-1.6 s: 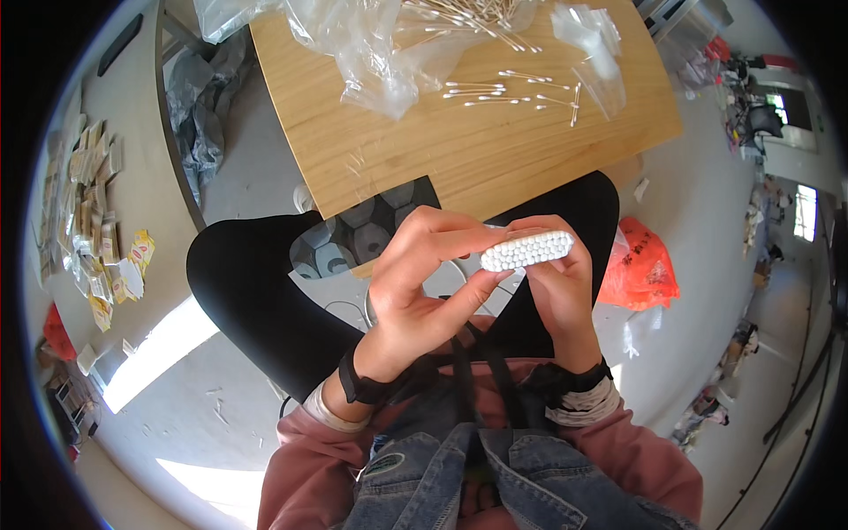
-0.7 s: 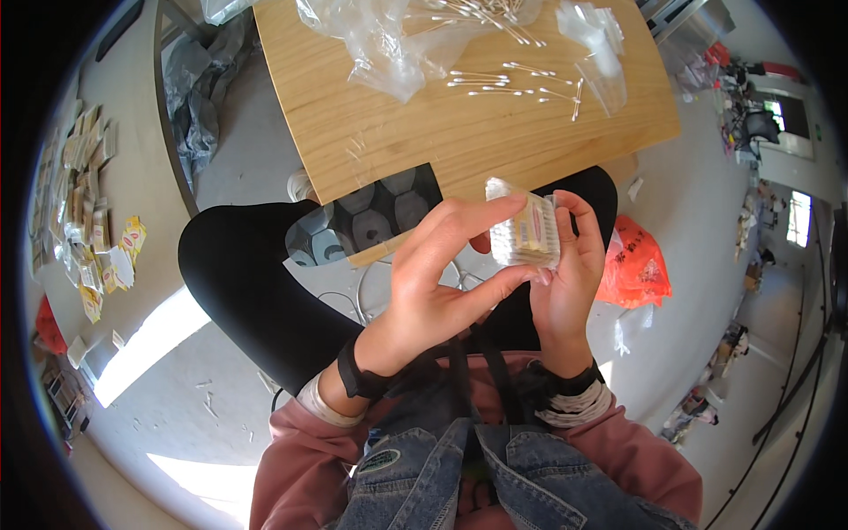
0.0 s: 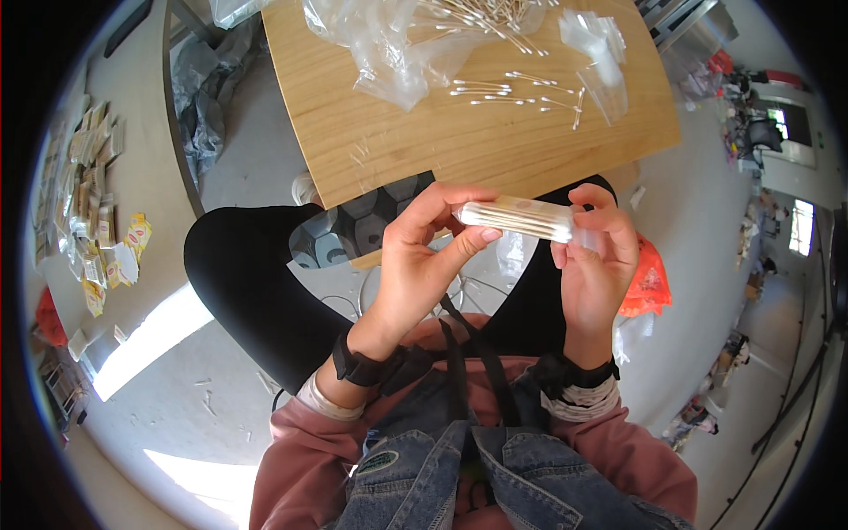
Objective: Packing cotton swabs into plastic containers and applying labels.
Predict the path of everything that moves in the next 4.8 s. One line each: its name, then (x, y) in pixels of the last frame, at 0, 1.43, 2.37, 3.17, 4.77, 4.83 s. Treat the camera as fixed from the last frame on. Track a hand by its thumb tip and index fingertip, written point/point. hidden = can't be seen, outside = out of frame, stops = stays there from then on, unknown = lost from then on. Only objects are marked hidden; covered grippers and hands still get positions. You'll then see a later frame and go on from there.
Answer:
clear packet filled with cotton swabs: (517, 219) (514, 175) (508, 183) (507, 188) (86, 291) (97, 266)
left hand: (500, 235)/(491, 195) (492, 178)/(501, 165) (484, 197)/(487, 180) (493, 201)/(500, 182) (108, 252)/(97, 246) (114, 264)/(100, 257)
right hand: (566, 236)/(573, 214) (524, 176)/(528, 168) (526, 185)/(529, 183) (521, 187)/(527, 187) (568, 254)/(571, 228) (570, 236)/(574, 210)

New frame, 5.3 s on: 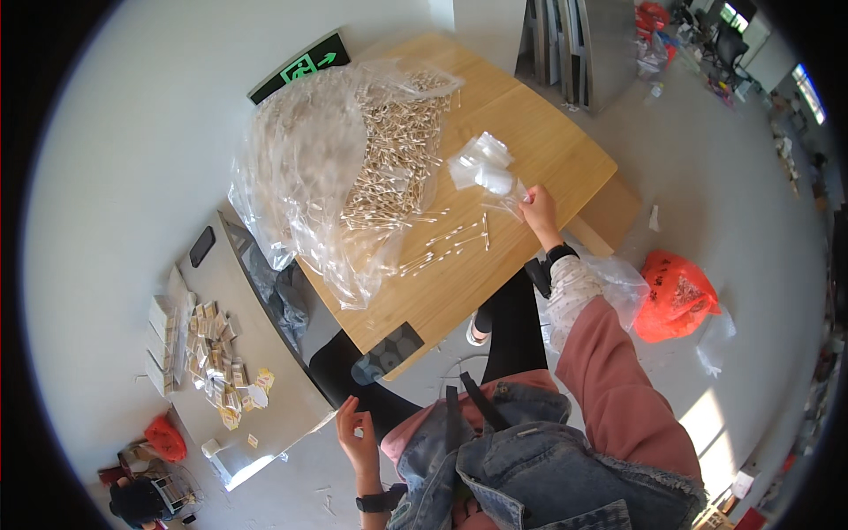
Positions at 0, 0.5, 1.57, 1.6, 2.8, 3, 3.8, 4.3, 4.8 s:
small empty clear plastic bag: (507, 200) (477, 291) (418, 360) (417, 361) (355, 383) (359, 374) (394, 420) (352, 389) (368, 368)
left hand: (365, 413)/(356, 399) (449, 329)/(449, 314) (437, 364)/(441, 365) (441, 365)/(444, 369) (367, 386)/(350, 389) (369, 376)/(354, 376) (422, 420)/(408, 412) (362, 390)/(349, 389) (377, 375)/(362, 352)
right hand: (517, 200)/(527, 190) (486, 297)/(488, 290) (443, 356)/(440, 355) (446, 352)/(443, 350) (453, 399)/(464, 390) (456, 392)/(466, 384) (420, 419)/(406, 420) (460, 401)/(456, 398) (462, 397)/(457, 394)

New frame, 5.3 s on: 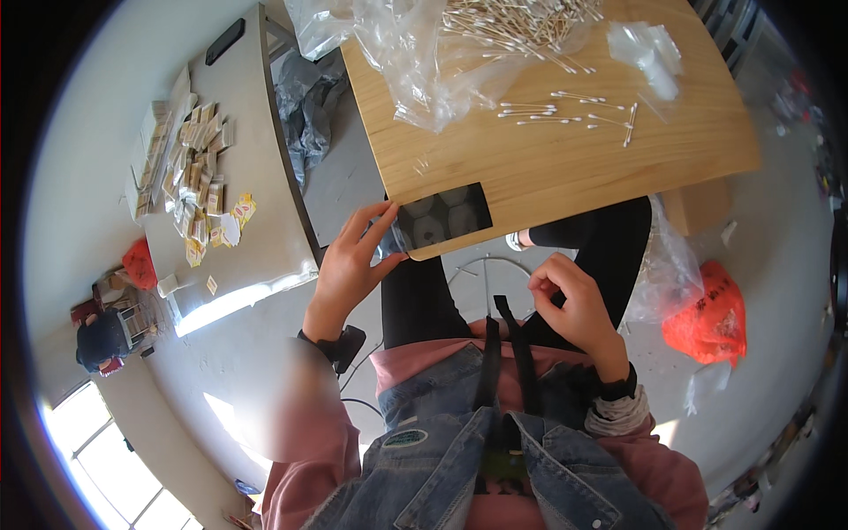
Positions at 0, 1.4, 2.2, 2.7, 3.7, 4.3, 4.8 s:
small bunch of loose cotton swabs: (541, 113) (560, 112) (543, 117) (552, 107) (556, 107) (556, 107) (553, 117)
single cotton swab: hidden hidden hidden hidden hidden (566, 37) (690, 286)
left hand: (400, 257)/(397, 204) (539, 135)/(543, 110) (524, 143)/(530, 110) (531, 131)/(537, 113) (481, 71)/(480, 63) (513, 64)/(516, 51) (555, 150)/(577, 112)
right hand: (536, 291)/(539, 284) (566, 93)/(573, 77) (562, 119)/(549, 105) (554, 99)/(551, 94) (539, 80)/(548, 69) (580, 63)/(578, 63) (703, 272)/(698, 270)

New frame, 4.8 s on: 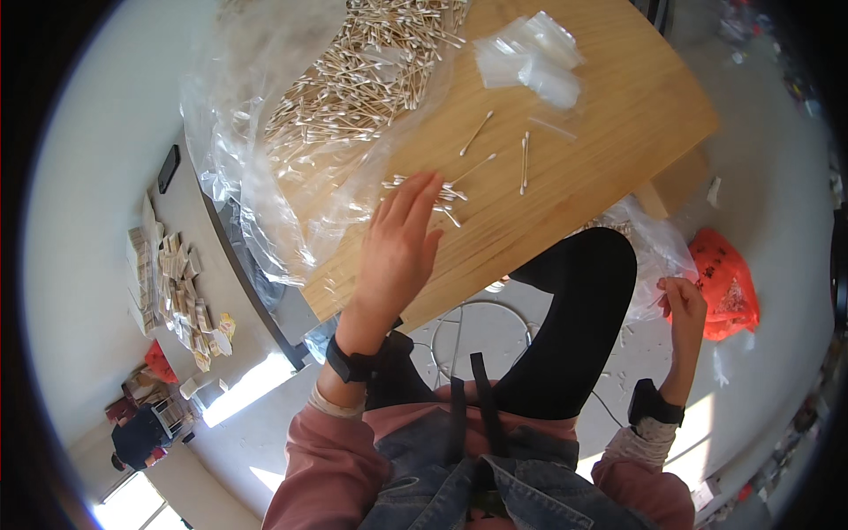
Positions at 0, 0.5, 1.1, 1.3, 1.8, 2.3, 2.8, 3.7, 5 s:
pair of cotton swabs: (525, 163) (527, 135) hidden hidden hidden hidden hidden hidden hidden
left hand: (442, 230)/(448, 185) (422, 218)/(426, 196) (434, 217)/(421, 165) (434, 219)/(428, 174) (457, 236)/(414, 180) (503, 242)/(435, 184) (391, 227)/(384, 210) (487, 220)/(435, 157) (432, 231)/(425, 226)
right hand: (669, 280)/(664, 278) (527, 150)/(535, 142) (463, 187)/(454, 182) (502, 183)/(495, 177) (451, 185)/(438, 178) (497, 171)/(486, 157) (497, 165)/(486, 152) stops

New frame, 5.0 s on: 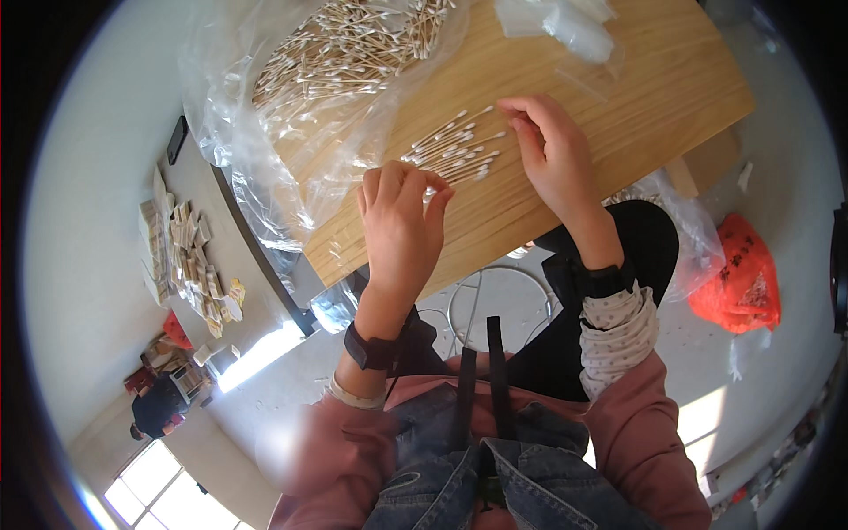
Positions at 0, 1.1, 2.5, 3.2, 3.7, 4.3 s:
small bunch of loose cotton swabs: (450, 151) (474, 145) (446, 180) (463, 186) (467, 152) (458, 163)
left hand: (446, 190)/(439, 185) (491, 167)/(448, 113) (397, 120)/(389, 109) (431, 161)/(434, 143) (485, 169)/(438, 117) (406, 157)/(385, 122)
right hand: (517, 117)/(506, 103) (511, 95)/(485, 76) (459, 136)/(438, 126) (470, 140)/(463, 115) (488, 104)/(486, 83) (527, 98)/(500, 82)

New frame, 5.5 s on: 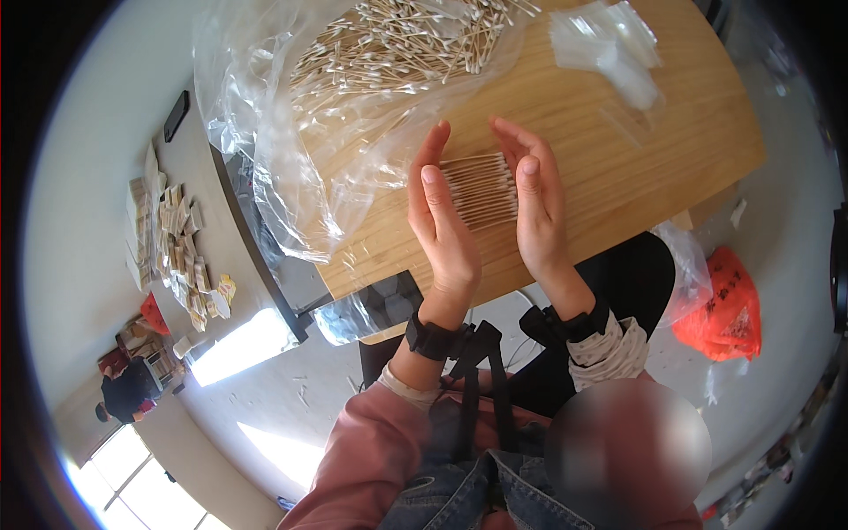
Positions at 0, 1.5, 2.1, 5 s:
small bunch of loose cotton swabs: (477, 189) (495, 192) hidden (499, 197)
left hand: (419, 167)/(432, 129) (538, 238)/(473, 162) unknown
right hand: (535, 152)/(505, 121) (542, 205)/(536, 216) (542, 193)/(531, 200) (539, 161)/(520, 160)

